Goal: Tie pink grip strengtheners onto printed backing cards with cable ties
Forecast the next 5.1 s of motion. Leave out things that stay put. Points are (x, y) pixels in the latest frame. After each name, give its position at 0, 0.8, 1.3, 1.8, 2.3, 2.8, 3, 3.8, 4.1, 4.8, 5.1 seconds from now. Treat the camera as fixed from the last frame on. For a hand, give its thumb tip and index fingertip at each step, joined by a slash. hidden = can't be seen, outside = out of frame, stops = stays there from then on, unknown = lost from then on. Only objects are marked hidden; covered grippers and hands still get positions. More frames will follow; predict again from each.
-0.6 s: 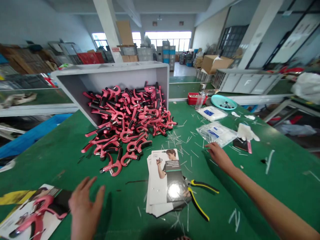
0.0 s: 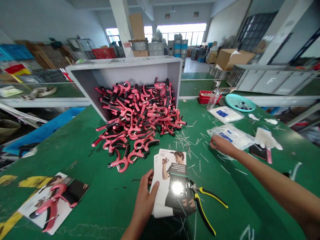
printed backing card: (173, 180) (165, 182) (165, 179) (152, 184) (151, 184) (152, 186) (153, 183) (151, 188) (153, 186) (154, 186) (159, 180)
white cable tie: hidden (188, 170) (176, 204) (162, 164) (158, 174) (155, 173) (157, 172) (153, 177) (150, 179) hidden hidden
left hand: (159, 182)/(154, 170) (152, 190)/(155, 179) (152, 183)/(149, 178) (139, 185)/(138, 183) (137, 181)/(142, 180) (145, 188)/(148, 179) (150, 183)/(153, 178) (140, 211)/(150, 202) (148, 195)/(153, 187) (150, 193)/(154, 191) (148, 189)/(155, 185)
right hand: (212, 144)/(211, 144) (194, 169)/(194, 171) (172, 199)/(174, 203) (157, 166)/(158, 167) (153, 176)/(152, 176) (151, 177)/(150, 179) (152, 177)/(151, 178) (154, 174)/(153, 177) (153, 178)/(151, 180) (141, 131)/(140, 114) (128, 89)/(121, 91)

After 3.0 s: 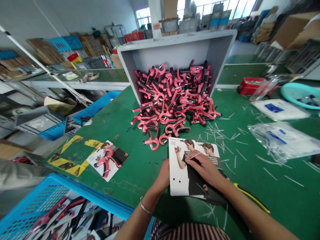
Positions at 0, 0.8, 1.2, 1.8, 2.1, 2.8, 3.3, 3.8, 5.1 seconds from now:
printed backing card: (186, 167) (189, 170) (186, 169) (188, 169) (193, 164) (190, 166) (189, 165) (187, 169) (203, 166)
white cable tie: (193, 157) (189, 160) (186, 162) hidden hidden (190, 160) (189, 163) (188, 163) hidden
left hand: (184, 165)/(186, 162) (179, 186)/(188, 181) (182, 175)/(187, 170) (183, 174)/(187, 173) (182, 170)/(189, 168) (185, 168)/(189, 168) (183, 166)/(181, 155) (182, 163)/(180, 157) (196, 167)/(201, 159)
right hand: (188, 160)/(186, 161) (191, 158)/(189, 161) (190, 161)/(187, 163) (194, 112)/(190, 94) (208, 58)/(189, 63) (193, 161)/(189, 159) (191, 165)/(190, 164) (191, 162)/(191, 165) (238, 159)/(236, 161)

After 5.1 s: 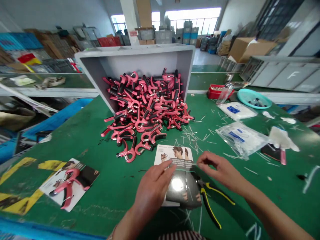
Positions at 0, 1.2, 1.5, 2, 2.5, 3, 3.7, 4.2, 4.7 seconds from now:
printed backing card: (173, 175) (158, 188) (158, 184) (159, 181) (160, 183) (161, 181) (160, 184) (166, 175) (171, 181)
white cable tie: (194, 165) (163, 162) (149, 168) (148, 163) (137, 182) (151, 163) (155, 180) (159, 194) (160, 197)
left hand: (166, 177)/(171, 168) (148, 171)/(152, 170) (149, 168)/(153, 167) (152, 171)/(152, 168) (148, 185)/(153, 184) (157, 174)/(159, 169) (144, 167)/(148, 163) (155, 185)/(154, 177) (146, 179)/(145, 168)
right hand: (202, 162)/(202, 164) (170, 160)/(171, 159) (164, 162)/(162, 162) (158, 164)/(157, 165) (159, 163)/(158, 164) (160, 163)/(159, 163) (155, 169)/(154, 171) (164, 132)/(158, 130) (170, 131)/(170, 129)

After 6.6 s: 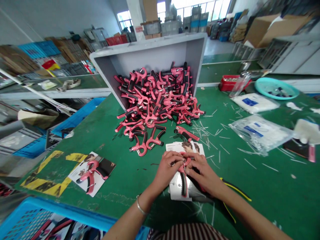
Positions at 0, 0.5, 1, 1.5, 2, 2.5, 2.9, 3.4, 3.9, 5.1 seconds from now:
yellow and black cutting pliers: (225, 187) (225, 187) (225, 187) (225, 187) (225, 187) (225, 187) (225, 187) (225, 187) (225, 187) (212, 197)
printed backing card: (186, 175) (186, 175) (186, 175) (186, 175) (186, 175) (186, 175) (186, 175) (186, 175) (186, 175) (172, 170)
pink and black grip strengthener: (184, 167) (183, 168) (180, 168) (180, 169) (182, 169) (184, 169) (184, 169) (184, 169) (184, 169) (173, 170)
white cable tie: (177, 185) (177, 185) (175, 188) (173, 190) (174, 188) (179, 186) (180, 188) (176, 189) (176, 191) hidden
left hand: (184, 161)/(187, 161) (183, 162)/(185, 163) (193, 189)/(193, 185) (172, 187)/(173, 183) (176, 185)/(178, 183) (179, 184)/(180, 183) (180, 186)/(183, 186) (178, 186)/(180, 189) (174, 185)/(175, 180) (167, 173)/(164, 162)
right hand: (186, 168)/(185, 171) (186, 165)/(186, 168) (186, 161)/(186, 161) (183, 190)/(180, 188) (183, 182)/(180, 183) (189, 182)/(190, 186) (186, 184)/(188, 186) (182, 186)/(183, 187) (189, 189)/(187, 193) (225, 216)/(200, 207)

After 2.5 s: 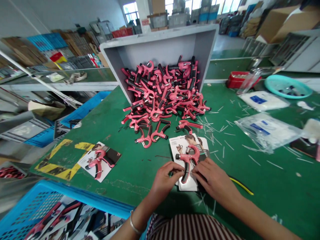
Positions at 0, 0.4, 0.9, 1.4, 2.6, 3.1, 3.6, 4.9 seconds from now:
yellow and black cutting pliers: (232, 181) (232, 181) (232, 181) (232, 181) (217, 185) (198, 162) (194, 162) (184, 172)
printed backing card: (188, 164) (188, 164) (188, 164) (188, 164) (177, 160) (174, 159) (174, 158) (159, 140)
pink and black grip strengthener: (190, 160) (190, 160) (190, 160) (190, 160) (178, 160) (175, 157) (175, 157) (159, 138)
left hand: (183, 174)/(185, 173) (185, 175)/(187, 176) (183, 175)/(185, 178) (179, 175)/(180, 170) (173, 162)/(169, 154) (171, 160)/(167, 150) (172, 160)/(168, 150) (158, 150)/(154, 142)
right hand: (194, 173)/(194, 176) (190, 173)/(192, 176) (186, 175)/(188, 177) (194, 178)/(192, 182) (230, 200)/(205, 193) (211, 169)/(192, 153) (203, 169)/(193, 155) (179, 177)/(178, 172)

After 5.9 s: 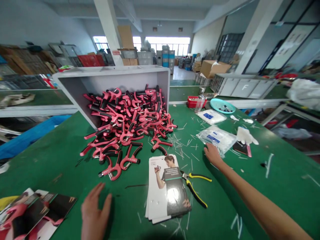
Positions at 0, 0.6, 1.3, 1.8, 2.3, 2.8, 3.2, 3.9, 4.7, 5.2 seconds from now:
clear plastic bag of cable ties: (217, 139) (221, 135) (208, 141) (201, 137) stops
bunch of white cable ties: hidden hidden hidden (193, 150) (190, 155) (189, 152) (187, 155) stops
white cable tie: hidden hidden hidden hidden hidden hidden hidden (191, 155) (166, 183) (168, 179)
right hand: (205, 147)/(205, 144) (210, 137)/(214, 135) (197, 148)/(196, 147) (189, 146)/(190, 142) (192, 153)/(193, 155) (189, 157)/(190, 159) (207, 144)/(207, 145) (194, 154)/(192, 154) (177, 177)/(178, 180) (166, 181)/(167, 186)

